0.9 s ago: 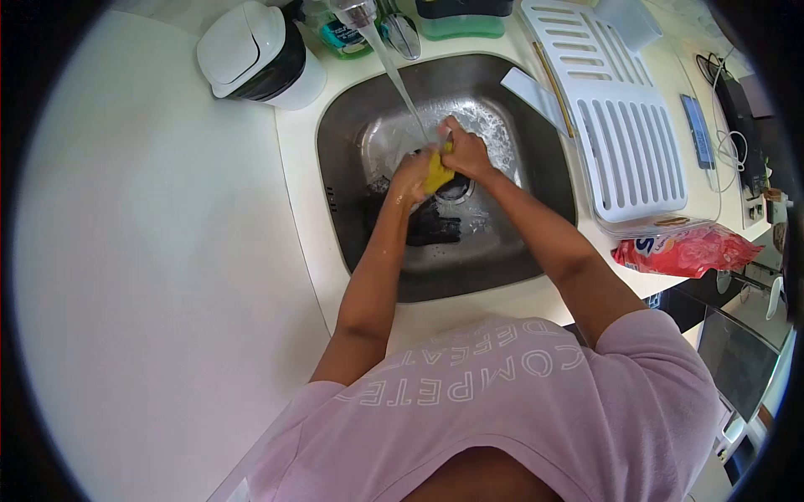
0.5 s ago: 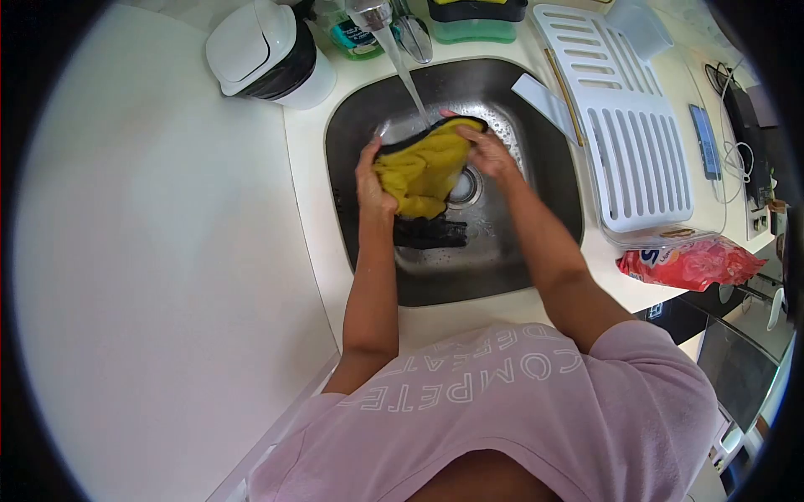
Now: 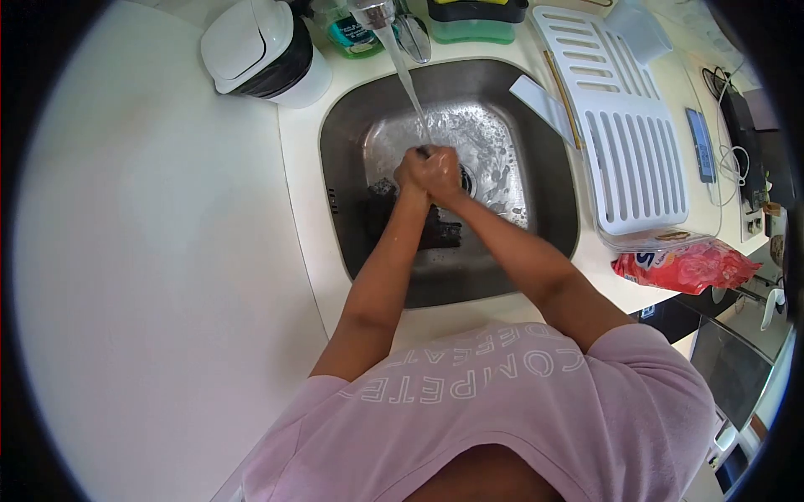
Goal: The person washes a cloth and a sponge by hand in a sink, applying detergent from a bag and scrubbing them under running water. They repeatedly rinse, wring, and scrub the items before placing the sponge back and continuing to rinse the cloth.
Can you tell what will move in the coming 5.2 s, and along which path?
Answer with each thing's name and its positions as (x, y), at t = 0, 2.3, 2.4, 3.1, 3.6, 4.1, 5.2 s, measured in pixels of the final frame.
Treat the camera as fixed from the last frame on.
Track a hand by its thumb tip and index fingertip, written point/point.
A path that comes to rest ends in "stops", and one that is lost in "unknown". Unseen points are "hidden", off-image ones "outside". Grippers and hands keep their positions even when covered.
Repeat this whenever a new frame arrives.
yellow cloth with dark backing: (425, 154) (411, 176) (412, 153) (410, 160) (432, 143) hidden (413, 165)
left hand: (417, 144)/(432, 147) (420, 161)/(416, 150) (429, 142)/(430, 135) (476, 177)/(466, 179) (480, 162)/(478, 156) (446, 115)/(438, 116) (417, 140)/(423, 138)
right hand: (412, 147)/(424, 156) (403, 196)/(394, 174) (403, 173)/(401, 155) (394, 157)/(406, 159) (409, 146)/(414, 142) (377, 151)/(379, 160) (387, 156)/(391, 147)

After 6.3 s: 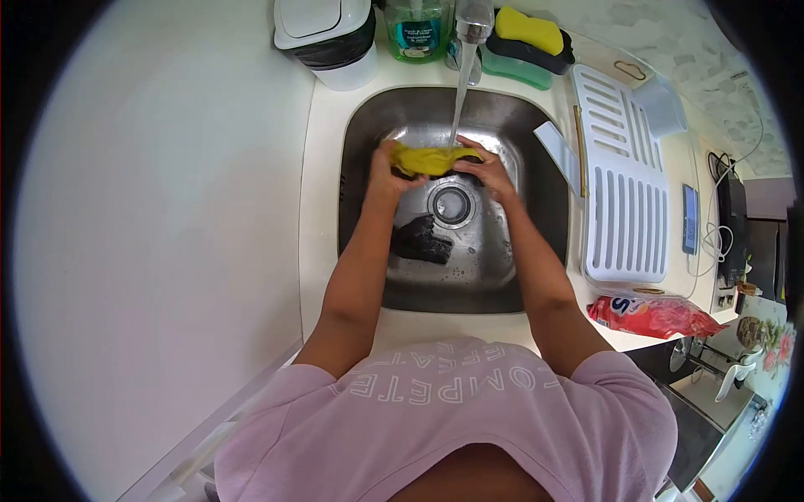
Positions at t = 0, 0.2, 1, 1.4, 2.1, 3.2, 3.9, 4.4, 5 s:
yellow cloth with dark backing: (433, 161) (446, 179) (434, 178) (445, 192) (440, 185) (463, 158) (456, 167) (452, 158) (453, 165)
left hand: (403, 144)/(410, 145) (436, 152)/(443, 156) (430, 140)/(439, 146) (432, 158)/(439, 165) (420, 144)/(429, 150) (441, 129)/(457, 125) (496, 215)/(493, 212) (494, 188)/(497, 180) (459, 150)/(452, 130)
right hand: (454, 174)/(455, 152) (404, 175)/(412, 170) (453, 171)/(449, 152) (430, 157)/(435, 161) (443, 152)/(449, 146) (449, 145)/(458, 144) (418, 170)/(422, 171) (432, 139)/(432, 138) (450, 126)/(443, 128)

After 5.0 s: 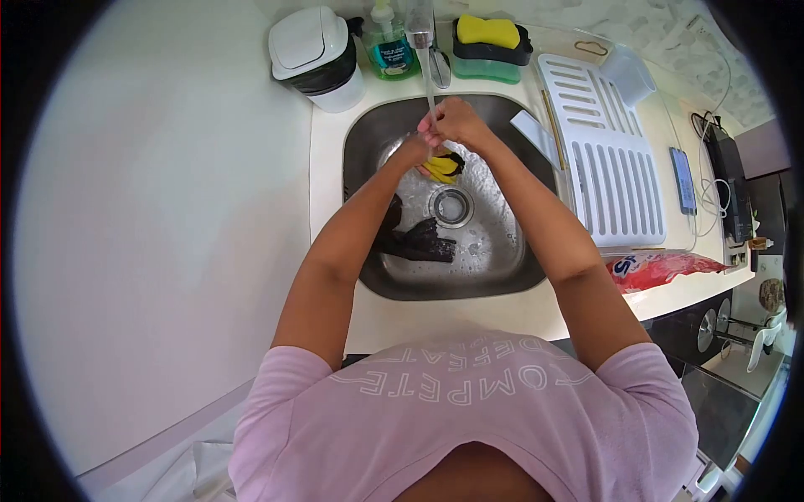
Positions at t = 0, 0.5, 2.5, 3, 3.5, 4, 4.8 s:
yellow cloth with dark backing: (443, 166) (443, 167) (435, 172) (446, 178) (426, 170) (436, 159) (461, 175)
left hand: (446, 150)/(439, 134) (438, 151)/(432, 150) (423, 148)/(430, 148) (437, 201)/(426, 198) (411, 161)/(429, 162) (418, 145)/(442, 149) (453, 166)/(463, 159)
right hand: (430, 126)/(425, 129) (437, 130)/(427, 129) (440, 140)/(444, 148) (472, 173)/(478, 153) (430, 152)/(424, 156) (424, 143)/(429, 138) (485, 138)/(469, 145)

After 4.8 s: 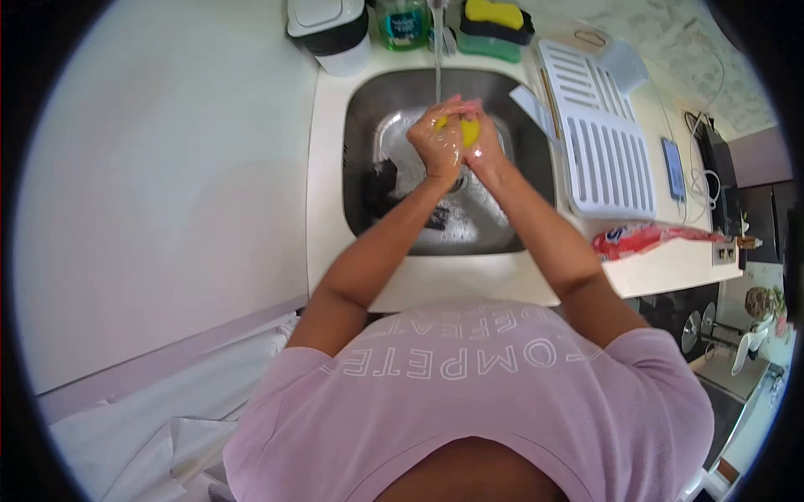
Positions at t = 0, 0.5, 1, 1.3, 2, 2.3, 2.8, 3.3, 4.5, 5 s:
yellow cloth with dark backing: (462, 131) (483, 174) (457, 156) (445, 145) (436, 117) (451, 116) (504, 150) (492, 169) (419, 297) (314, 250)
left hand: (457, 118)/(466, 111) (509, 220)/(507, 219) (489, 180)/(490, 173) (470, 163)/(470, 157) (434, 96)/(449, 98) (434, 91)/(441, 85) (530, 202)/(528, 204) (519, 201)/(519, 196) (376, 143)/(379, 136) (382, 165)/(380, 156)
right hand: (486, 101)/(471, 107) (435, 167)/(457, 170) (439, 144)/(441, 151) (423, 121)/(435, 129) (426, 94)/(424, 95) (472, 81)/(469, 99) (460, 135)/(468, 142) (463, 149)/(476, 162) (437, 297)/(423, 292) (399, 198)/(401, 187)

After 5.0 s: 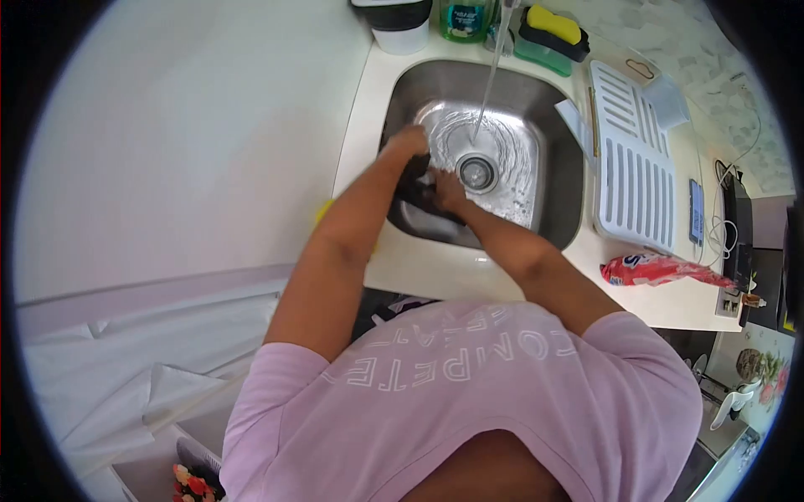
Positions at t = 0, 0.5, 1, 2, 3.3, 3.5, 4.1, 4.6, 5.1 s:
black mesh scrubbing cloth: (417, 186) (480, 145) (471, 124) (417, 140) (520, 115) (536, 145) (460, 189) (487, 82) (428, 188)
left hand: (418, 149)/(417, 140) (467, 136)/(469, 143) (466, 127)/(470, 129) (488, 109)/(490, 109) (466, 110)/(470, 107) (488, 101)/(492, 101) (495, 98)/(500, 99) (449, 70)/(456, 68) (441, 81)/(447, 80)
right hand: (429, 184)/(432, 174) (479, 125)/(476, 128) (466, 120)/(468, 124) (416, 177)/(413, 164) (531, 132)/(531, 121) (545, 169)/(549, 161) (450, 205)/(457, 197) (447, 76)/(456, 73) (421, 227)/(410, 223)

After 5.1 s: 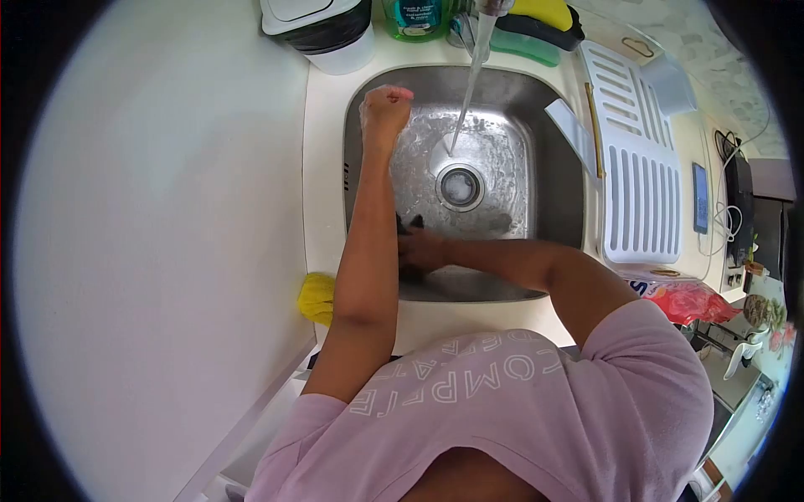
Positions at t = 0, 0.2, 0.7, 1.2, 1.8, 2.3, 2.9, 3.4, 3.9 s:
black mesh scrubbing cloth: (408, 238) (444, 228) (517, 208) (451, 182) (453, 144) (448, 155) (448, 146) (449, 150) hidden
left hand: (401, 102)/(408, 97) (417, 110)/(424, 106) (479, 125)/(486, 124) (446, 143)/(435, 146) (451, 122)/(448, 119) (443, 144)/(451, 144) (416, 136)/(409, 141) (442, 134)/(437, 140) (445, 144)/(455, 146)
right hand: (409, 266)/(397, 262) (407, 202)/(399, 197) (486, 221)/(489, 206) (441, 145)/(442, 148) (460, 133)/(456, 122) (438, 154)/(442, 154) (476, 118)/(485, 125) (456, 156)/(446, 135) (434, 157)/(437, 157)

